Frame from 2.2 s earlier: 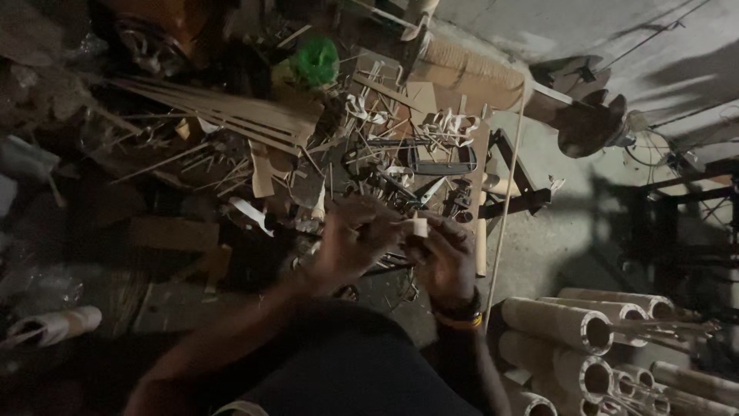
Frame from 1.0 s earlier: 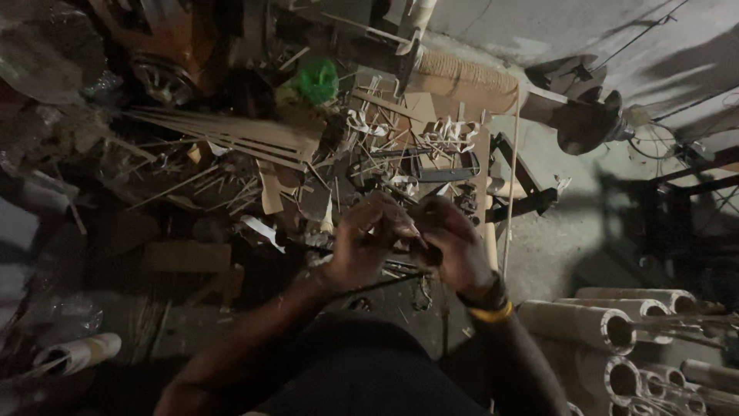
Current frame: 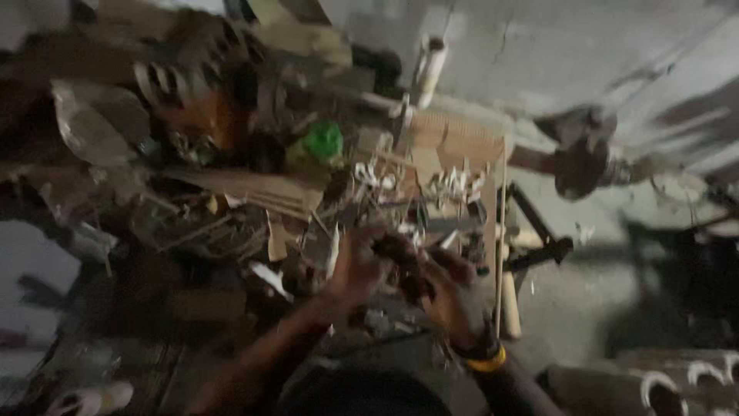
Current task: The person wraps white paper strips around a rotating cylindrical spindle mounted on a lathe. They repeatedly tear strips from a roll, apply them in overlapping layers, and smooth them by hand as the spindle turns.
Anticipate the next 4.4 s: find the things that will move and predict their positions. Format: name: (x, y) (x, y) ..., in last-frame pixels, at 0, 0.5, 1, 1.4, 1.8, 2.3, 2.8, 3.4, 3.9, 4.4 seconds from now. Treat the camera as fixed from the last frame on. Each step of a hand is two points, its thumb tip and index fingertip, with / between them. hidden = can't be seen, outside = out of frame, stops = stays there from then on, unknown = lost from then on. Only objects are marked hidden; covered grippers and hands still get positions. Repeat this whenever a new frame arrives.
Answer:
white paper strip: (416, 254) (441, 241) (558, 199) (692, 244) (548, 253) (502, 222) (476, 162) (474, 155) (478, 150) (475, 140)
left hand: (399, 255)/(407, 241) (434, 250)/(437, 242) (411, 236)/(412, 237) (614, 204)/(633, 206) (524, 258)/(531, 247) (494, 220)/(496, 224) (473, 154)/(462, 152) (474, 147)/(463, 148) (471, 137)/(462, 143) (470, 130)/(463, 131)
right hand: (412, 275)/(416, 265) (447, 249)/(438, 257) (664, 183)/(651, 180) (711, 229)/(710, 217) (612, 232)/(612, 221) (518, 212)/(511, 221) (530, 163)/(518, 164) (513, 158)/(506, 167) (513, 153)/(505, 162) (509, 148)/(504, 160)

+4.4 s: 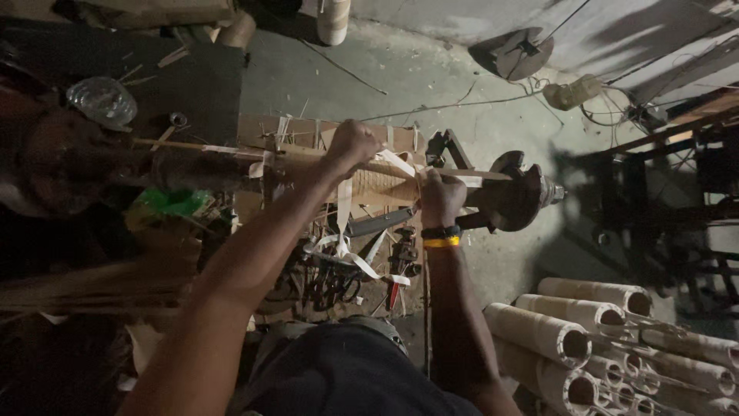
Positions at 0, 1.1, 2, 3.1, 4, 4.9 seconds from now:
white paper strip: (387, 159) (369, 161) (347, 159) (513, 142) (426, 225) (417, 222)
left hand: (379, 145)/(370, 152) (372, 152)/(362, 152) (323, 157)/(310, 153) (654, 103)/(626, 104) (431, 168)/(425, 163) (405, 197)/(413, 212)
right hand: (428, 168)/(423, 182) (419, 176)/(422, 184) (431, 171)/(435, 184) (430, 175)/(434, 173) (435, 188)/(422, 192) (407, 205)/(402, 219)

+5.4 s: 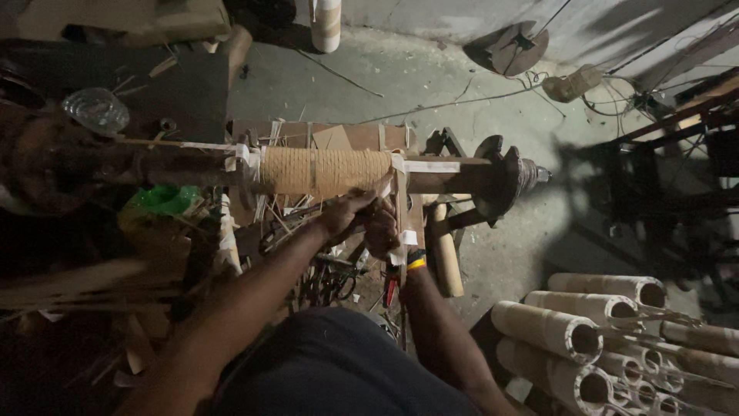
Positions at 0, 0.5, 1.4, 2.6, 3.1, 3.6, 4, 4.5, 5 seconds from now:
white paper strip: (393, 214) (362, 213) (332, 231) (373, 198) (362, 201) (353, 214) (356, 211) (395, 213) (433, 217)
left hand: (377, 196)/(383, 207) (350, 212)/(346, 218) (289, 272)/(284, 278) (373, 209)/(380, 207) (348, 210)/(336, 227) (324, 241)/(315, 262) (333, 238)/(328, 259) (412, 251)/(400, 271) (463, 267)/(455, 267)
right hand: (380, 194)/(375, 214) (410, 247)/(405, 252) (426, 196)/(410, 205) (404, 186)/(401, 192) (398, 188)/(397, 188) (404, 181)/(398, 187) (400, 178)/(400, 185) (400, 191)/(401, 183) (394, 210)/(392, 201)

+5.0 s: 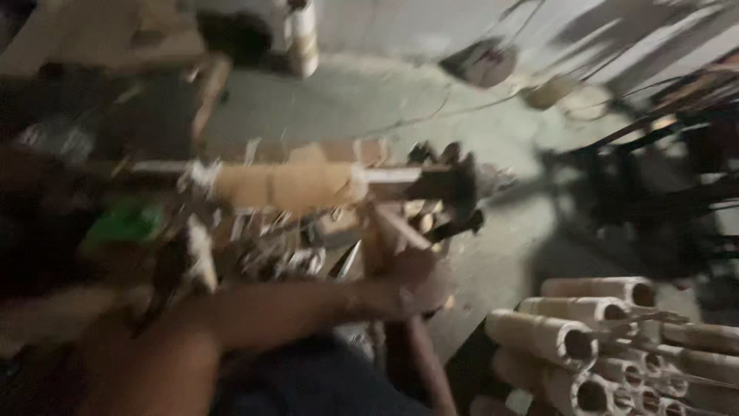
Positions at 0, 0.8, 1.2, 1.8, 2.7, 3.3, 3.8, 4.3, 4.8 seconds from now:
white paper strip: (402, 229) (405, 240) (374, 234) (378, 263) (336, 255) (389, 257) (379, 244) (386, 259) (394, 258)
left hand: (433, 277)/(425, 278) (456, 306)/(446, 287) (360, 209)/(359, 206) (359, 221)/(359, 227) (323, 283)/(322, 287) (400, 306)/(388, 299) (356, 223)/(353, 223) (366, 224)/(364, 223) (366, 223)/(363, 224)
right hand: (363, 225)/(362, 215) (356, 234)/(352, 226) (348, 236)/(344, 229) (399, 291)/(396, 286) (377, 259)/(373, 266) (382, 276)/(372, 260) (396, 244)/(373, 243) (388, 264)/(369, 258) (418, 273)/(403, 259)

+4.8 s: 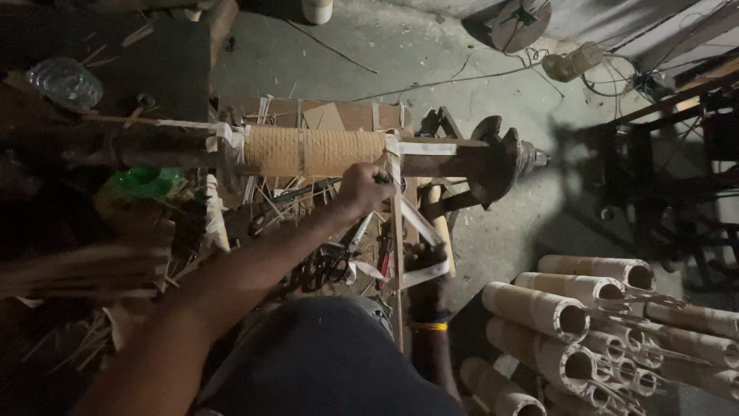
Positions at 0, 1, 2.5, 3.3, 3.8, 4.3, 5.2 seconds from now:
white paper strip: (418, 225) (371, 227) (403, 194) (399, 185) (398, 191) (393, 212) (385, 226)
left hand: (391, 189)/(387, 189) (399, 189)/(391, 195) (398, 209)/(393, 206) (397, 218)/(388, 217) (388, 229)/(385, 224) (376, 232)/(373, 233) (361, 255)/(358, 252)
right hand: (442, 242)/(426, 227) (312, 274)/(315, 258) (409, 214)/(404, 214) (402, 185)/(406, 194) (411, 187)/(411, 192) (404, 194)/(402, 197) (405, 204)/(392, 209)

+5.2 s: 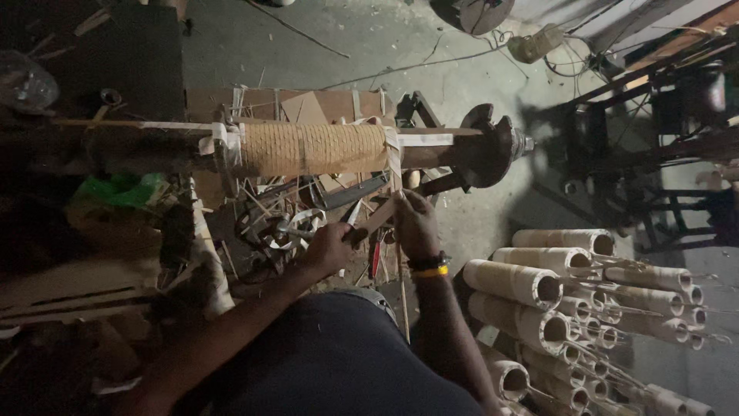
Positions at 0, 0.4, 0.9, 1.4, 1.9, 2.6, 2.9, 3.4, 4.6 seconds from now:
white paper strip: (380, 215) (383, 217) (383, 214) (379, 219) (392, 206) (384, 207) (377, 207) (376, 209) (386, 249)
left hand: (356, 246)/(353, 242) (366, 248)/(360, 246) (371, 239)/(359, 248) (365, 232)/(365, 239) (399, 232)/(403, 238) (376, 230)/(374, 231) (374, 229)/(374, 230) (369, 234)/(369, 233) (395, 293)/(383, 297)
right hand: (400, 193)/(387, 199) (397, 184)/(394, 196) (398, 178)/(388, 183) (397, 193)/(389, 197) (398, 211)/(389, 211) (391, 232)/(395, 225) (351, 260)/(355, 249) (399, 235)/(388, 227) (395, 234)/(389, 229)

